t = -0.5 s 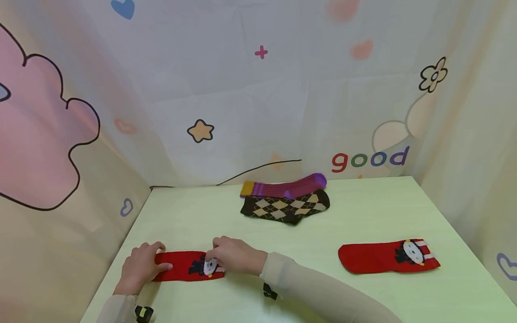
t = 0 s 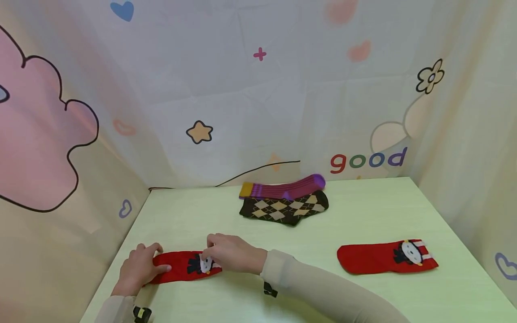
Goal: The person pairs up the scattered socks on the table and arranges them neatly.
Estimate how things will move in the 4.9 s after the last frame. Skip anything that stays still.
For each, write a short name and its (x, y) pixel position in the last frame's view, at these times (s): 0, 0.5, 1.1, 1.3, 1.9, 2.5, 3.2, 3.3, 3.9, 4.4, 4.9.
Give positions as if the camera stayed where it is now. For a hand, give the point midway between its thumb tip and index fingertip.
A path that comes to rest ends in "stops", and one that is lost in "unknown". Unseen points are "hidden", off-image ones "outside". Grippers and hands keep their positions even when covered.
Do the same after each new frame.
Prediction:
red sock with cartoon figure: (183, 267) (182, 266) (184, 263) (186, 262) (192, 255) (196, 250) (204, 241) (205, 240) (211, 236) (216, 234) (226, 234)
left hand: (176, 254) (174, 256) (167, 253) (168, 251) (171, 246) (175, 243) (180, 232) (180, 232) (185, 232) (191, 230) (200, 229)
right hand: (215, 255) (214, 253) (216, 249) (220, 247) (225, 242) (230, 237) (239, 233) (240, 232) (246, 228) (251, 227) (260, 228)

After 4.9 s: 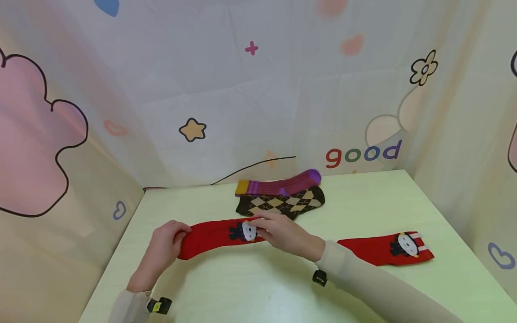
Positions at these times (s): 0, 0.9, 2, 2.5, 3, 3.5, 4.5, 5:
red sock with cartoon figure: (222, 233) (238, 232) (262, 232) (274, 234) (285, 238) stops
left hand: (196, 228) (211, 227) (236, 229) (248, 230) (256, 231) (261, 232) stops
right hand: (256, 226) (272, 225) (295, 224) (305, 226) (312, 228) (316, 230) (317, 233) (319, 234)

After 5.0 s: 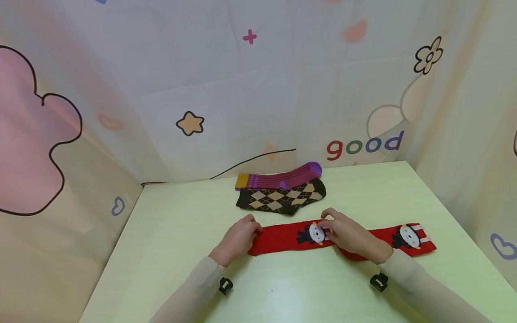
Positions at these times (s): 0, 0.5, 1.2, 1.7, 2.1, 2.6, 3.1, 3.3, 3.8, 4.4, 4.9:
left hand: (263, 229) (262, 227) (262, 228) (264, 229) (269, 227) (291, 224) (318, 228) (326, 230) (346, 233) (353, 237) (353, 241)
right hand: (321, 228) (321, 228) (321, 228) (321, 228) (324, 224) (341, 217) (363, 217) (371, 217) (388, 220) (397, 222) (399, 225)

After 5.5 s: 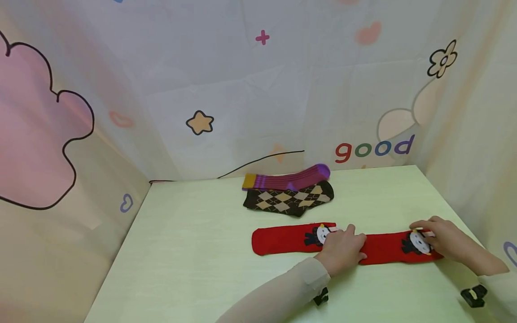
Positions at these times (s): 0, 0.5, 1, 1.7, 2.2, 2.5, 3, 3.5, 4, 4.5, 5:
red sock with cartoon figure: (393, 248) (393, 248) (399, 251) (401, 254) (405, 257) (406, 254) (400, 250) (394, 249) (380, 245) (364, 238) (348, 234)
left hand: (360, 246) (360, 247) (361, 247) (357, 248) (353, 243) (349, 237) (342, 232) (333, 227) (324, 222) (313, 220) (300, 217)
right hand: (409, 230) (409, 230) (414, 232) (416, 233) (418, 231) (418, 227) (416, 224) (404, 223) (392, 223) (379, 221) (367, 217)

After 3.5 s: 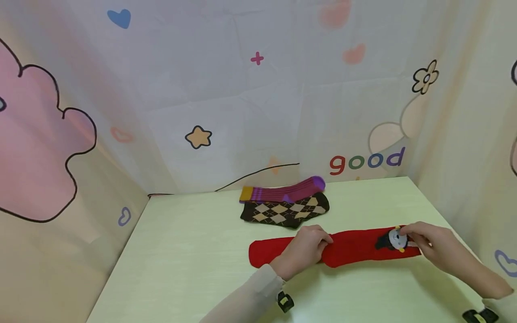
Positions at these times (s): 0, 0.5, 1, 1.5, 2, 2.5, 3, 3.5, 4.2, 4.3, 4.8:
red sock with cartoon figure: (371, 245) (358, 240) (345, 234) (331, 233) (320, 234) (309, 235) (302, 238) (296, 241) (293, 245) stops
left hand: (328, 237) (320, 232) (309, 230) (296, 227) (286, 225) (277, 226) (270, 229) (265, 232) (263, 234) stops
right hand: (397, 232) (386, 231) (373, 229) (361, 225) (350, 226) (338, 226) (330, 228) (325, 230) (319, 233) stops

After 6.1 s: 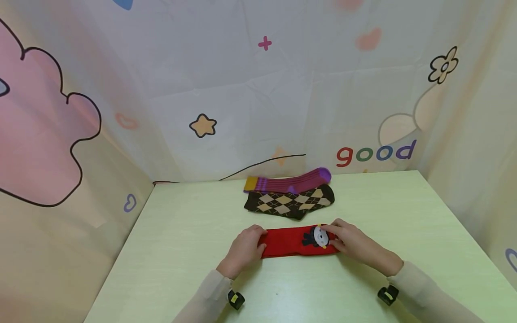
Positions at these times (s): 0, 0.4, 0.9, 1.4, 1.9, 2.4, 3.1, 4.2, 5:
red sock with cartoon figure: (296, 241) (296, 241) (296, 241) (296, 241) (296, 241) (296, 241) (295, 241) (296, 232) (295, 228)
left hand: (269, 234) (269, 234) (270, 234) (269, 234) (269, 231) (275, 234) (277, 243) (278, 236) (277, 231)
right hand: (324, 231) (325, 232) (325, 233) (325, 233) (324, 231) (318, 235) (320, 245) (321, 235) (319, 230)

